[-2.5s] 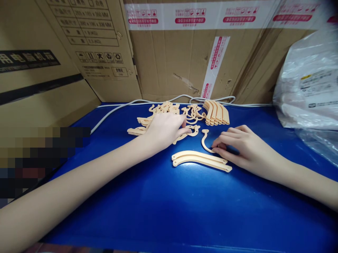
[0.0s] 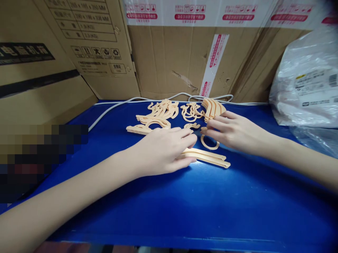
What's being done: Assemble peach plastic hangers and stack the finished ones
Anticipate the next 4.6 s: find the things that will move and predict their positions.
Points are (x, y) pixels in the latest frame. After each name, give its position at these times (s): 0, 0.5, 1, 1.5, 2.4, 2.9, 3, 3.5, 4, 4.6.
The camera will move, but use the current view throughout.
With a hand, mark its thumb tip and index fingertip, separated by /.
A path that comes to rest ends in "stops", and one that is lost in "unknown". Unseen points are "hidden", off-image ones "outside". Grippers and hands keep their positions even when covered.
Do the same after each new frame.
peach hanger hook: (204, 143) (203, 144) (207, 111) (204, 116) (203, 117) (204, 117) (204, 117) (204, 117) (206, 117) (209, 116)
long peach hanger arm: (201, 157) (202, 158) (207, 158) (211, 164) (180, 141) (181, 145) (181, 146) (179, 142) (180, 143) (182, 143)
left hand: (194, 159)/(185, 153) (189, 159)/(184, 155) (192, 159)/(188, 160) (192, 157)/(188, 157) (193, 142)/(180, 146) (190, 152)/(179, 152) (189, 151)/(178, 152) (186, 144)/(181, 147) (189, 145)/(182, 147) (188, 145)/(187, 146)
right hand: (210, 135)/(205, 136) (208, 134)/(202, 134) (203, 124)/(206, 129) (201, 127)/(207, 136) (199, 128)/(203, 135) (199, 127)/(203, 136) (199, 128)/(203, 136) (200, 128)/(204, 135) (205, 128)/(203, 128) (205, 126)/(205, 117)

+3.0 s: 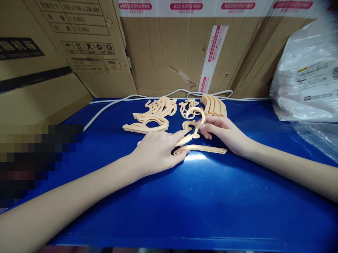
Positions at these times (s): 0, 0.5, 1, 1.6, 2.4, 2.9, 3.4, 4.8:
long peach hanger arm: (178, 143) (177, 140) (178, 140) (180, 141) (184, 138) (185, 138) (184, 137) (188, 138)
left hand: (187, 149)/(175, 150) (183, 141)/(178, 144) (187, 142)/(180, 145) (186, 143)/(184, 143) (188, 141)/(191, 140) stops
right hand: (197, 124)/(202, 133) (198, 124)/(202, 132) (203, 124)/(202, 124) (203, 123)/(204, 113) (202, 123)/(201, 112) (202, 122)/(199, 111) (203, 121)/(200, 111) (203, 125)/(198, 113)

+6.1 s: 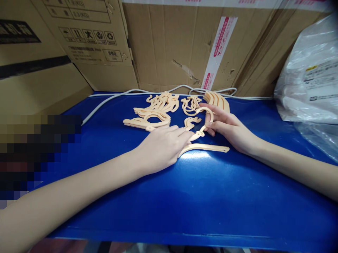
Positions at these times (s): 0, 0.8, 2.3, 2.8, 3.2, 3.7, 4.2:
peach hanger hook: (211, 114) (212, 117) (195, 104) (186, 109) (188, 112) (194, 118) (194, 115)
long peach hanger arm: (193, 138) (194, 141) (175, 142) (161, 156) (161, 156) (164, 157) (163, 161)
long peach hanger arm: (203, 147) (203, 147) (197, 148) (197, 142) (200, 138) (203, 143) (204, 142)
left hand: (189, 143)/(191, 138) (189, 145)/(190, 140) (192, 132)/(187, 133) (188, 131)/(184, 133) (193, 131)/(189, 133) (196, 135)/(195, 135) (197, 137)/(193, 137)
right hand: (207, 125)/(198, 105) (209, 126)/(196, 110) (196, 145)/(188, 137) (200, 141)/(195, 145) (200, 142)/(199, 140) (196, 147)/(201, 149) (198, 148)/(199, 147)

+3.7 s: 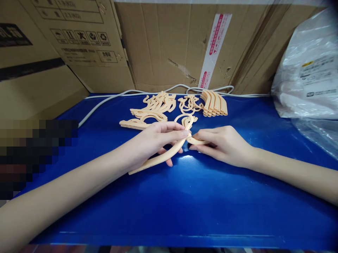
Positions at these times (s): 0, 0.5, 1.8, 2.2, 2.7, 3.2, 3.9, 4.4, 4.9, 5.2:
long peach hanger arm: (160, 159) (159, 163) (160, 155) (163, 154) (165, 152) (165, 153) (166, 152) (166, 152) (167, 152) (180, 150)
long peach hanger arm: (200, 143) (200, 142) (196, 143) (196, 142) (196, 141) (196, 141) (196, 141) (205, 131) (191, 118) (193, 116)
left hand: (192, 135)/(191, 136) (192, 137)/(189, 137) (193, 137)/(186, 137) (188, 135)/(192, 135) (190, 136)/(194, 141) (187, 136)/(194, 139) (187, 137)/(192, 141) (187, 138)/(190, 141) (188, 139)/(189, 142) (191, 140)/(192, 146)
right hand: (193, 148)/(198, 149) (194, 148)/(196, 147) (193, 148)/(192, 146) (193, 147)/(194, 146) (193, 146)/(196, 146) (193, 146)/(195, 146) (194, 145)/(197, 146) (191, 142)/(196, 131) (199, 132)/(197, 127) (197, 133)/(192, 131)

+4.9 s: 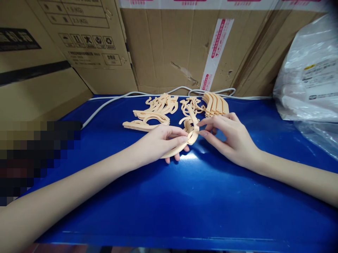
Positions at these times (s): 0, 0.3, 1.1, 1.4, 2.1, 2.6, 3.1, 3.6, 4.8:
peach hanger hook: (191, 122) (191, 122) (200, 117) (202, 117) (204, 119) (203, 123) (201, 129) (201, 130) (210, 120)
long peach hanger arm: (170, 153) (183, 151) (203, 149) (204, 148) (209, 145) (207, 144) (205, 146) (196, 147) (206, 141)
long peach hanger arm: (194, 119) (196, 118) (201, 111) (203, 112) (204, 113) (203, 117) (201, 124) (198, 125) (214, 112)
small peach hanger clip: hidden hidden (189, 127) (189, 127) (189, 127) (184, 134) (184, 138) (185, 137) (175, 170)
left hand: (191, 140)/(192, 144) (195, 142)/(195, 148) (194, 154)/(195, 151) (193, 154)/(192, 149) (198, 155)/(197, 142) (198, 157)/(182, 146) (186, 144)/(181, 142) (180, 140)/(176, 139) (184, 148)/(182, 147)
right hand: (202, 133)/(200, 129) (201, 134)/(195, 133) (209, 123)/(208, 119) (210, 122)/(209, 111) (211, 120)/(210, 110) (209, 120)/(206, 116) (206, 126)/(202, 123) (194, 141)/(201, 139) (199, 145)/(198, 141)

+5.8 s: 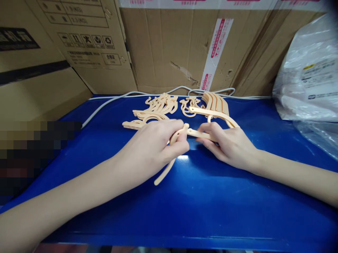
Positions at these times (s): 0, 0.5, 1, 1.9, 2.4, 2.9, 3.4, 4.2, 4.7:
peach hanger hook: (210, 118) (206, 122) (205, 123) (205, 122) (201, 125) (203, 124) (202, 124) (195, 123) (195, 122)
long peach hanger arm: (205, 136) (197, 138) (196, 137) (196, 139) (194, 140) (195, 140) (195, 139) (195, 143) (200, 137)
long peach hanger arm: (214, 113) (210, 114) (209, 116) (209, 115) (205, 120) (207, 117) (206, 118) (198, 116) (195, 117)
small peach hanger clip: (171, 159) (173, 119) (180, 130) (183, 137) (183, 138) (182, 139) (182, 141) (180, 146) hidden
left hand: (182, 134)/(174, 147) (181, 119)/(168, 132) (182, 131)/(174, 142) (175, 141)/(169, 142) (183, 141)/(171, 140) (181, 143)/(174, 138) (184, 143)/(174, 139) (183, 150)/(175, 148) (182, 142)/(173, 141)
right hand: (200, 140)/(196, 134) (197, 143)/(191, 138) (197, 143)/(192, 138) (197, 144)/(191, 137) (195, 145)/(193, 143) (196, 146)/(194, 142) (196, 146)/(194, 145) (195, 148)/(189, 142) (207, 125)/(202, 126)

